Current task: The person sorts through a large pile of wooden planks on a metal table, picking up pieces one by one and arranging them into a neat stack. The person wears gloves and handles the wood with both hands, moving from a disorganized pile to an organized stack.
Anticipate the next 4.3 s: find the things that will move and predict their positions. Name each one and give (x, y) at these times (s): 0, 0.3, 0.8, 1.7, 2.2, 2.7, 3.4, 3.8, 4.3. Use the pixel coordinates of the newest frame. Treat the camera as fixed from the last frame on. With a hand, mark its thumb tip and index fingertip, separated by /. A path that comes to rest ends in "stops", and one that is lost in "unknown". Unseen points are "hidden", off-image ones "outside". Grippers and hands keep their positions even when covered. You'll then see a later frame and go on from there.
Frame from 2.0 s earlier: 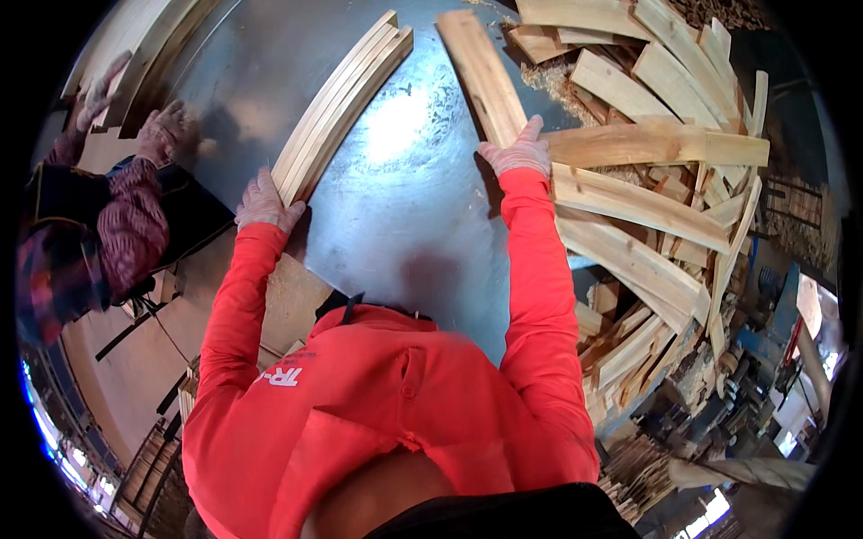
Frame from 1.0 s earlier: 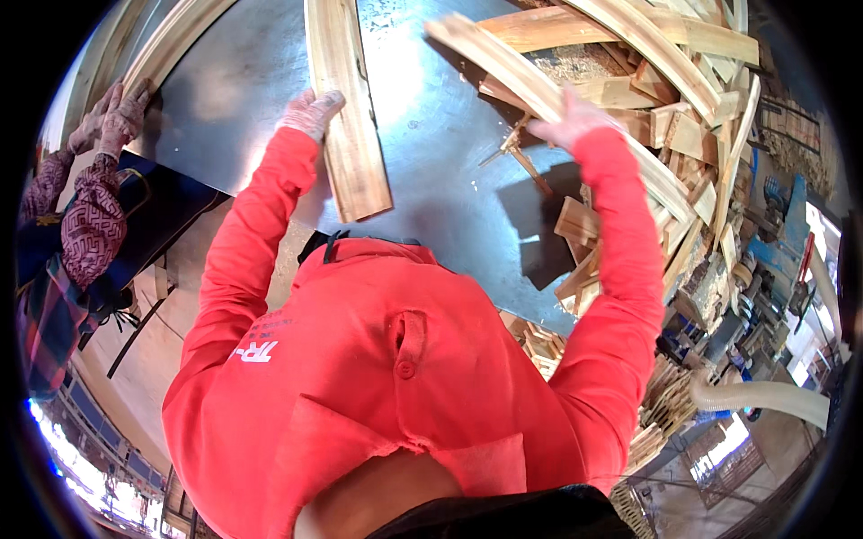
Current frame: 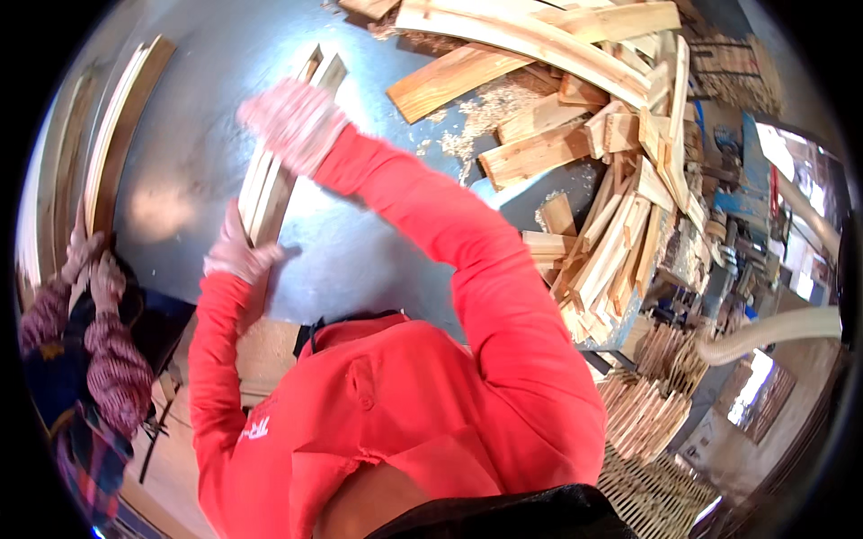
curved plank with brown streak: (270, 148) (226, 148) (210, 191) (210, 191) (210, 191) hidden hidden hidden hidden
pale curved plank: (287, 159) (241, 157) (260, 165) (260, 165) (260, 165) hidden hidden hidden hidden
long pale curved plank: (529, 38) (534, 43) (459, 51) (507, 85) hidden hidden hidden hidden hidden
pale curved plank: hidden hidden hidden (632, 80) (495, 68) (436, 141) (338, 243) (286, 215) (319, 175)
knotty wide plank: hidden hidden hidden hidden (582, 131) (448, 199) (448, 199) (424, 218) (437, 132)
light wooden plank: hidden hidden hidden hidden (575, 133) (514, 196) (396, 228) (298, 224) (329, 179)
left hand: (262, 236)/(235, 200) (229, 252)/(194, 226) (416, 202)/(407, 165) (679, 98)/(661, 58) (505, 28)/(544, 50) (387, 225)/(372, 181) (326, 261)/(333, 249) (300, 259)/(287, 242) (306, 267)/(275, 228)
right hand: (282, 130)/(277, 114) (519, 57)/(539, 21) (475, 101)/(473, 88) (674, 156)/(669, 188) (571, 122)/(636, 111) (518, 195)/(496, 186) (410, 193)/(435, 157) (374, 277)/(387, 275) (413, 173)/(472, 179)

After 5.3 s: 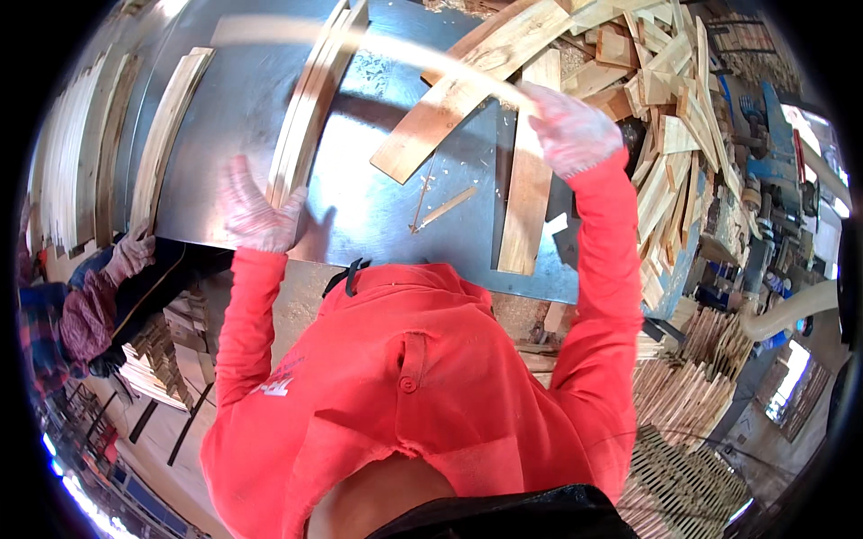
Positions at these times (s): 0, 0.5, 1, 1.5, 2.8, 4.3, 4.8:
orange-brown plank: (479, 38) (479, 38) (479, 38) (479, 38) (479, 38) (451, 96) (319, 111)
knotty wide plank: (465, 88) (465, 88) (465, 88) (465, 88) (450, 18) (378, 81) (303, 107)
wide tan curved plank: (398, 51) (308, 125) (502, 20) (649, 55) (612, 57) (612, 57) (622, 40)
smooth pale plank: (529, 168) (537, 159) (470, 149) (279, 145) (339, 88) (339, 88) hidden
pinkish knotty plank: hidden hidden hidden hidden (590, 83) (590, 83) (613, 86)
left hand: (305, 193)/(237, 158) (304, 146)/(302, 125) (376, 109)/(374, 84) (233, 190)/(226, 160) (428, 91)/(400, 83) (382, 167)/(340, 145) (312, 205)/(281, 178)
right hand: (536, 114)/(530, 83) (528, 184)/(552, 189) (581, 137)/(579, 106) (531, 22)/(598, 26) (614, 40)/(626, 37) (417, 137)/(439, 133) (553, 90)/(612, 90)

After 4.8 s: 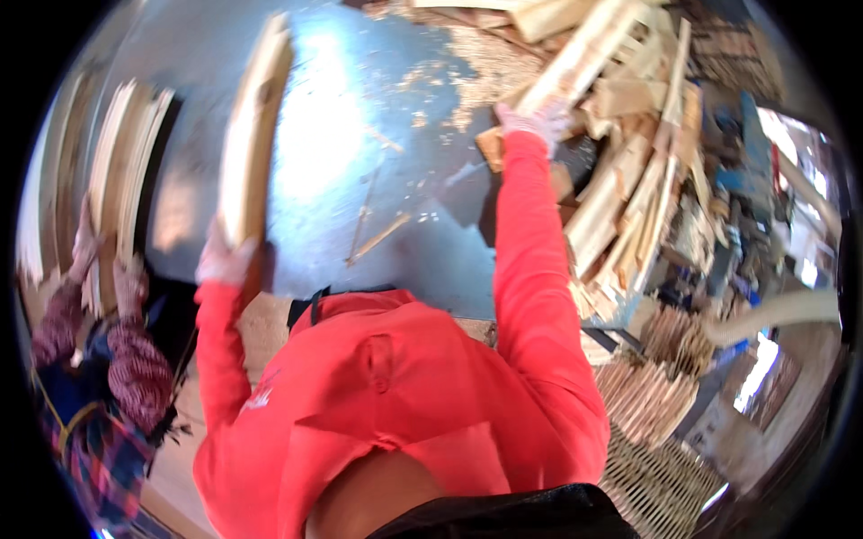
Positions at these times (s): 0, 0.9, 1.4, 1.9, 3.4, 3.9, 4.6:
orange-brown plank: (256, 135) (242, 169) (235, 187) (235, 187) (235, 187) (231, 141) (230, 147)
knotty wide plank: (239, 135) (219, 167) (208, 189) stops
wide tan curved plank: (580, 57) (295, 23) (138, 130) (166, 183) (158, 224) stops
pinkish knotty plank: (564, 107) (596, 105) (568, 152) (453, 164) (306, 147) (260, 168) (255, 150)
left hand: (249, 239)/(219, 210) (249, 178)/(237, 133) (148, 227)/(135, 206) (171, 250)/(156, 236) (317, 239)/(285, 209) (246, 236)/(195, 211) (413, 184)/(396, 138)
right hand: (501, 106)/(567, 105) (632, 101)/(623, 126) (506, 194)/(463, 155) (511, 215)/(462, 177) (378, 92)/(408, 42) (247, 158)/(267, 147) (571, 94)/(586, 69)

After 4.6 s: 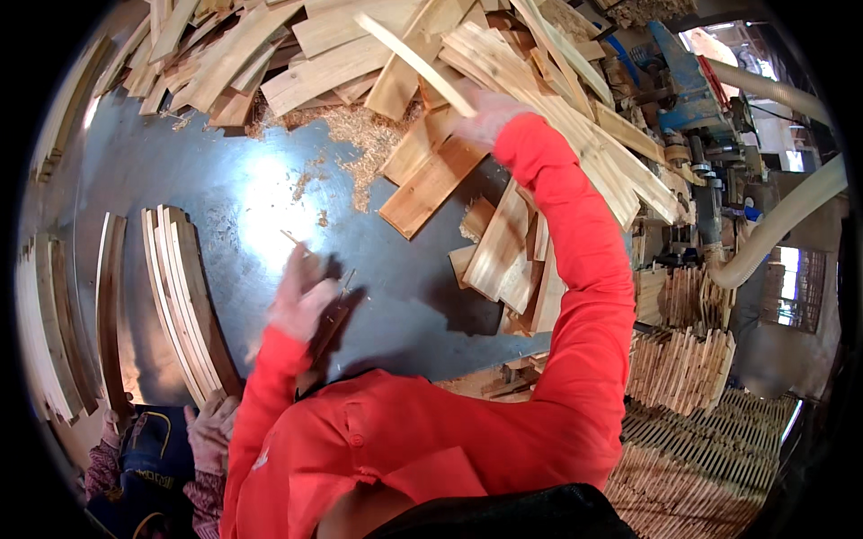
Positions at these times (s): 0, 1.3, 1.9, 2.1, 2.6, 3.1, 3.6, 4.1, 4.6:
thin pale plank: (415, 63) (248, 313) (265, 318) (256, 321) (237, 308) (230, 326) (162, 322) (133, 328) (133, 328)
wide light plank: (553, 128) (313, 260) (258, 315) (258, 310) (241, 303) (235, 317) (169, 318) (151, 318) (151, 318)
narrow knotty plank: hidden (340, 298) (340, 298) (319, 273) (263, 321) (239, 310) (179, 318) (166, 311) (166, 311)
bunch of pale planks: hidden hidden hidden hidden hidden hidden hidden (514, 225) (469, 249)
left hand: (325, 287)/(302, 247) (242, 292)/(247, 297) (241, 283)/(250, 272) (245, 284)/(250, 276) (270, 292)/(212, 295) (221, 311)/(217, 304) (189, 345)/(158, 335) (297, 261)/(279, 227) (509, 190)/(508, 189)
right hand: (442, 129)/(456, 90) (277, 226)/(275, 224) (221, 279)/(240, 242) (334, 310)/(341, 248) (253, 278)/(254, 274) (268, 356)/(275, 294) (338, 332)/(337, 288) (569, 192)/(596, 196) (529, 213)/(562, 207)

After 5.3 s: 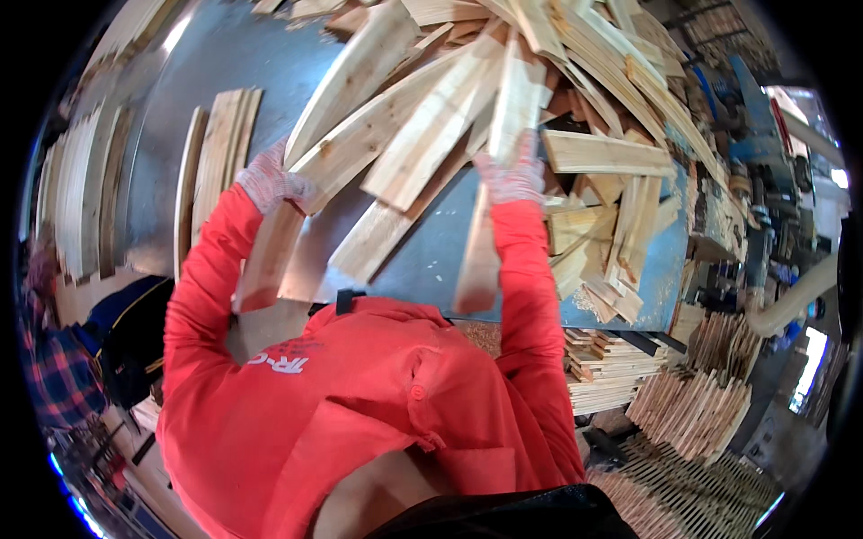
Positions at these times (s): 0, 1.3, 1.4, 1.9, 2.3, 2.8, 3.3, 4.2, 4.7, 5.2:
bunch of pale planks: (330, 115) (327, 158) (337, 160) (311, 167) (341, 151) (278, 171) (237, 195) (205, 234) (207, 248) (207, 248)
brown-streaked plank: (405, 209) (405, 209) (405, 209) (405, 209) (405, 209) (387, 155) (303, 178) (273, 178) (279, 178) (233, 69)
left hand: (314, 185)/(322, 143) (327, 162)/(324, 150) (328, 143)/(330, 136) (310, 162)/(297, 150) (343, 174)/(309, 149) (280, 176)/(248, 153) (244, 208)/(229, 193) (213, 237)/(193, 222) (281, 281)/(252, 245) (214, 102)/(211, 82)
right hand: (472, 158)/(530, 133) (431, 65)/(478, 55) (377, 178)/(411, 130) (454, 99)/(448, 34) (340, 107)/(392, 76) (394, 151)/(442, 123) (284, 208)/(311, 166) (216, 244)/(233, 211) (276, 154)/(314, 105) (392, 191)/(414, 157)

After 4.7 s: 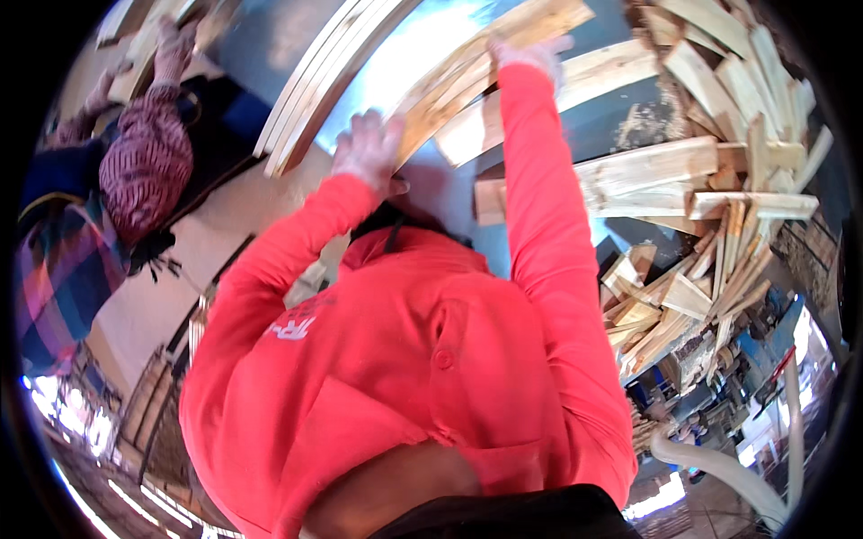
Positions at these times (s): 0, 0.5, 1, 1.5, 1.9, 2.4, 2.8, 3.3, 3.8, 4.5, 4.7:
brown-streaked plank: (479, 74) outside hidden hidden hidden hidden hidden hidden hidden hidden hidden
pale plank with small knots: (566, 88) (566, 88) (582, 92) (524, 128) (539, 138) (526, 144) (463, 78) (407, 39) (407, 39) hidden hidden
wide knotty plank: (614, 175) (617, 176) (606, 170) (576, 158) (553, 165) (562, 160) (561, 150) (553, 131) (527, 119) (467, 81) (465, 94)
tan curved plank: hidden hidden hidden hidden hidden hidden hidden hidden hidden (688, 59) (615, 93)
left hand: (394, 175)/(392, 118) outside (480, 153)/(503, 101) (470, 139)/(481, 113) (479, 156)/(480, 127) (461, 173)/(463, 147) (383, 124)/(385, 97) (460, 158)/(442, 99) (474, 120)/(499, 132) (421, 116)/(424, 95) (419, 124)/(465, 115)
right hand: (493, 47)/(569, 44) (576, 196)/(616, 192) (576, 164)/(615, 207) (563, 136)/(604, 148) (580, 144)/(598, 150) (564, 141)/(573, 135) (565, 149)/(578, 145) (541, 116)/(559, 118) (654, 225)/(664, 178) (643, 100)/(683, 74) (589, 145)/(632, 121)

